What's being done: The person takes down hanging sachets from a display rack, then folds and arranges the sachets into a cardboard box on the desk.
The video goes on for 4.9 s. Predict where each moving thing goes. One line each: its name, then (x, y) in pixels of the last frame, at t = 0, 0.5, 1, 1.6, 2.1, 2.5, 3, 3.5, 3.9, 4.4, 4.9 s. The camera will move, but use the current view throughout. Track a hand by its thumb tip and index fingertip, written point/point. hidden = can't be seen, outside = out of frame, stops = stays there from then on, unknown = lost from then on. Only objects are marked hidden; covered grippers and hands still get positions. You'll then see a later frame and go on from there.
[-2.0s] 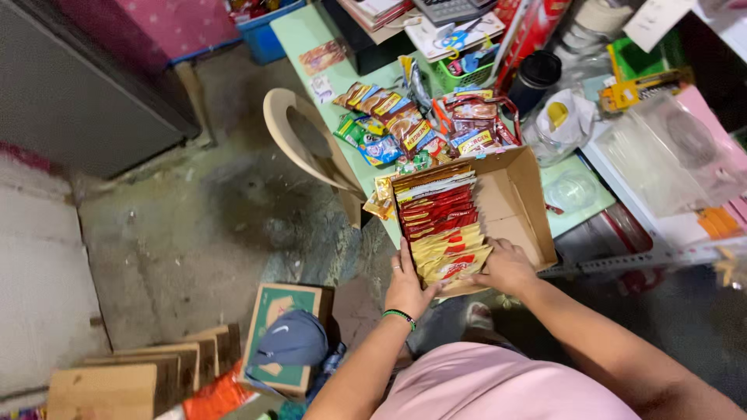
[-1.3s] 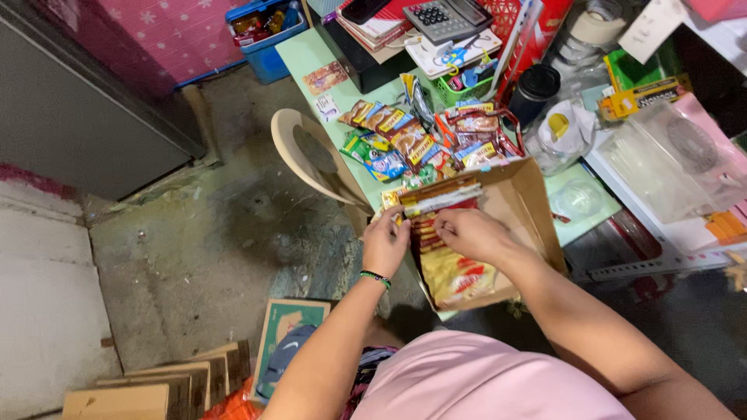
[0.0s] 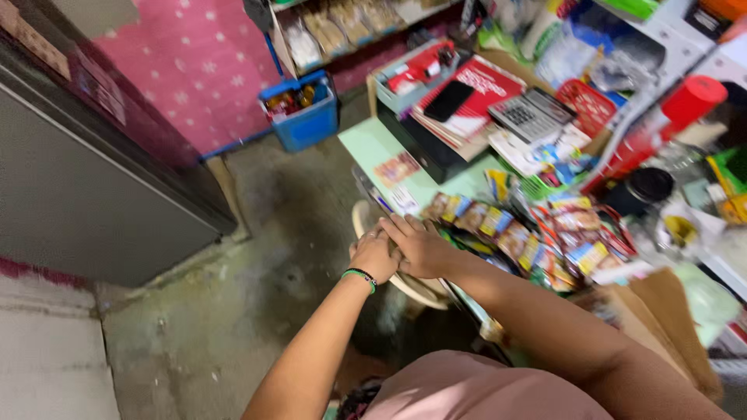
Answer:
black Kopiko sachet strip: hidden hidden hidden hidden outside hidden hidden hidden outside (349, 27) (302, 153)
left hand: (400, 254)/(386, 221) (284, 120)/(284, 110) outside outside outside outside outside outside outside (370, 7)/(382, 16) (347, 117)/(366, 130)
right hand: (402, 266)/(388, 220) (275, 134)/(265, 78) outside outside outside unknown

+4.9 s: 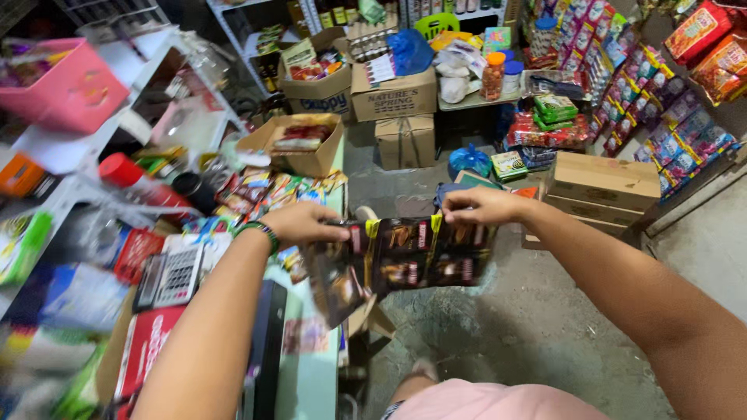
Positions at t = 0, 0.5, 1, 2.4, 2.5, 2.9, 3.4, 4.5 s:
black Kopiko sachet strip: (399, 257) (427, 161) (422, 116) (300, 73) (303, 74) (305, 80) (288, 88) (298, 92)
left hand: (342, 237)/(335, 237) (420, 133)/(421, 123) (392, 87)/(391, 92) (261, 78)/(263, 88) (270, 76)/(272, 85) (283, 94)/(288, 103) (284, 94)/(293, 104) (320, 91)/(318, 104)
right hand: (448, 224)/(448, 220) (420, 121)/(419, 119) (398, 95)/(407, 101) (270, 69)/(271, 78) (283, 73)/(282, 86) (283, 84)/(280, 95) (281, 95)/(277, 106) (267, 100)/(264, 115)

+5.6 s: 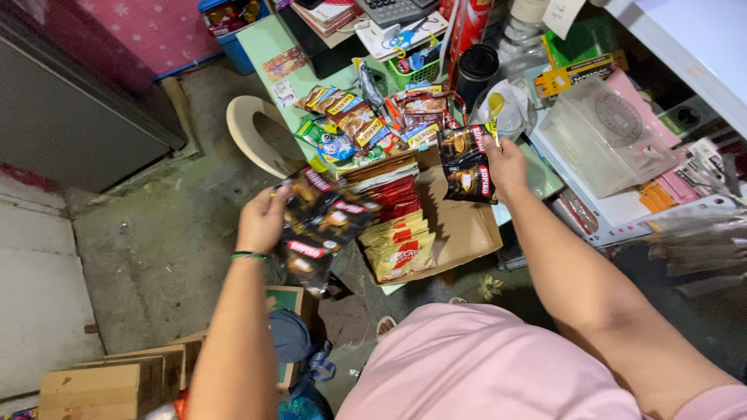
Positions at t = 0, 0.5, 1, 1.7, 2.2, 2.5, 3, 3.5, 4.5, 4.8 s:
black Kopiko sachet strip: (321, 222) (349, 218) (402, 231) (396, 233) (412, 225) (400, 230) (397, 219) (391, 216) (333, 220) (367, 232)
black Kopiko twin sachet: (467, 163) (455, 192) (470, 227) (470, 227) (470, 227) (470, 227) (470, 227) (470, 227) (470, 227) hidden
black Kopiko twin sachet: hidden hidden hidden hidden hidden hidden hidden hidden (495, 172) (489, 237)
left hand: (284, 190)/(290, 195) (325, 180)/(327, 184) (370, 176)/(365, 180) (364, 165)/(369, 178) (377, 191)/(373, 188) (382, 192)/(380, 184) (377, 198)/(375, 184) (350, 196)/(346, 209) (296, 183)/(299, 195) (389, 208)/(371, 186)
right hand: (480, 140)/(477, 144) (454, 156)/(474, 136) (378, 190)/(380, 187) (377, 175)/(389, 178) (391, 200)/(395, 194) (399, 193)/(401, 188) (418, 175)/(409, 176) (438, 151)/(432, 154) (507, 149)/(497, 151) (425, 187)/(445, 132)

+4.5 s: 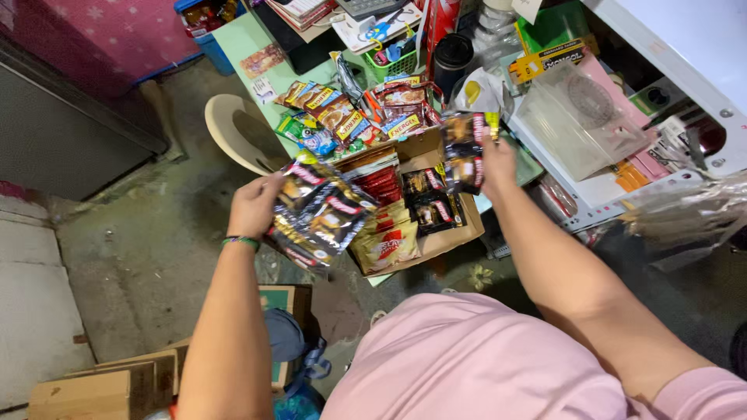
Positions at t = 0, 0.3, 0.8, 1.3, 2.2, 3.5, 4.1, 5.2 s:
black Kopiko sachet strip: (317, 212) (351, 221) (389, 227) (393, 223) (387, 210) (358, 215) (402, 217) (393, 199)
black Kopiko twin sachet: (466, 152) (446, 208) (446, 208) (446, 208) (446, 208) hidden hidden hidden
left hand: (277, 177)/(282, 189) (371, 196)/(353, 176) (370, 175)/(365, 178) (363, 160)/(365, 166) (373, 171)/(374, 171) (366, 186)/(359, 184) (385, 173)/(378, 179) (324, 184)/(332, 185)
right hand: (488, 133)/(479, 136) (406, 174)/(424, 119) (380, 193)/(377, 178) (373, 173)/(382, 170) (425, 141)/(404, 150) (412, 178)/(422, 110) (392, 182)/(389, 179) (415, 148)/(411, 158)

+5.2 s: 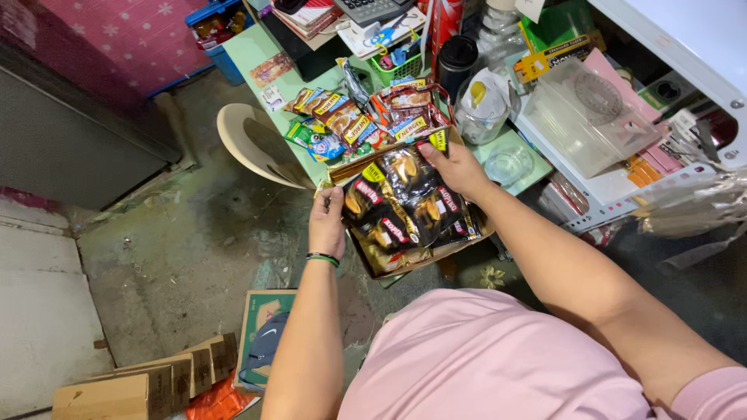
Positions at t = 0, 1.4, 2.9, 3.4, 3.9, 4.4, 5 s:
black Kopiko sachet strip: (403, 201) (348, 213) (438, 186) (436, 185) (438, 182) (465, 189) (467, 185)
left hand: (335, 187)/(343, 189) (311, 193)/(321, 204) (439, 235)/(439, 220) (440, 226)/(441, 212) (436, 199)/(426, 140) (436, 203)/(448, 149) (455, 190)/(464, 188)
right hand: (424, 150)/(420, 161) (504, 153)/(501, 161) (441, 207)/(452, 206) (430, 201)/(456, 186) (447, 215)/(452, 163) (470, 217)/(486, 165) (471, 216)/(493, 166)

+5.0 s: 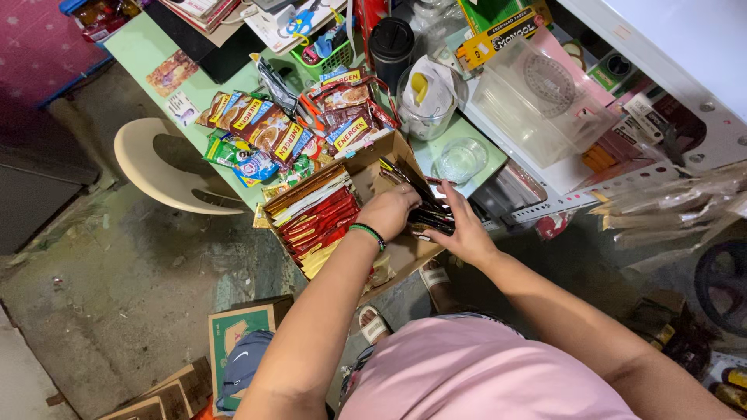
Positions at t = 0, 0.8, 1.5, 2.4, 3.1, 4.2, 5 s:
open cardboard box: (356, 215) (367, 220) (370, 224) stops
row of red and yellow sachets: (320, 222) (341, 240) (341, 249) (341, 261) (340, 266) (345, 260) (340, 260)
black Kopiko sachet strip: (420, 201) (400, 213) (388, 146) (315, 192) (300, 219) (309, 196) (309, 196)
left hand: (408, 207)/(418, 203) (333, 189)/(312, 169) (328, 219)/(314, 194) (348, 237)/(333, 211) (292, 248)/(249, 206) (314, 245)/(298, 216) (315, 233)/(306, 218)
right hand: (429, 235)/(446, 180) (413, 216)/(415, 209) (396, 137)/(389, 128) (332, 169)/(310, 166) (324, 203)/(292, 203) (342, 228)/(319, 217) (366, 171)/(367, 160)

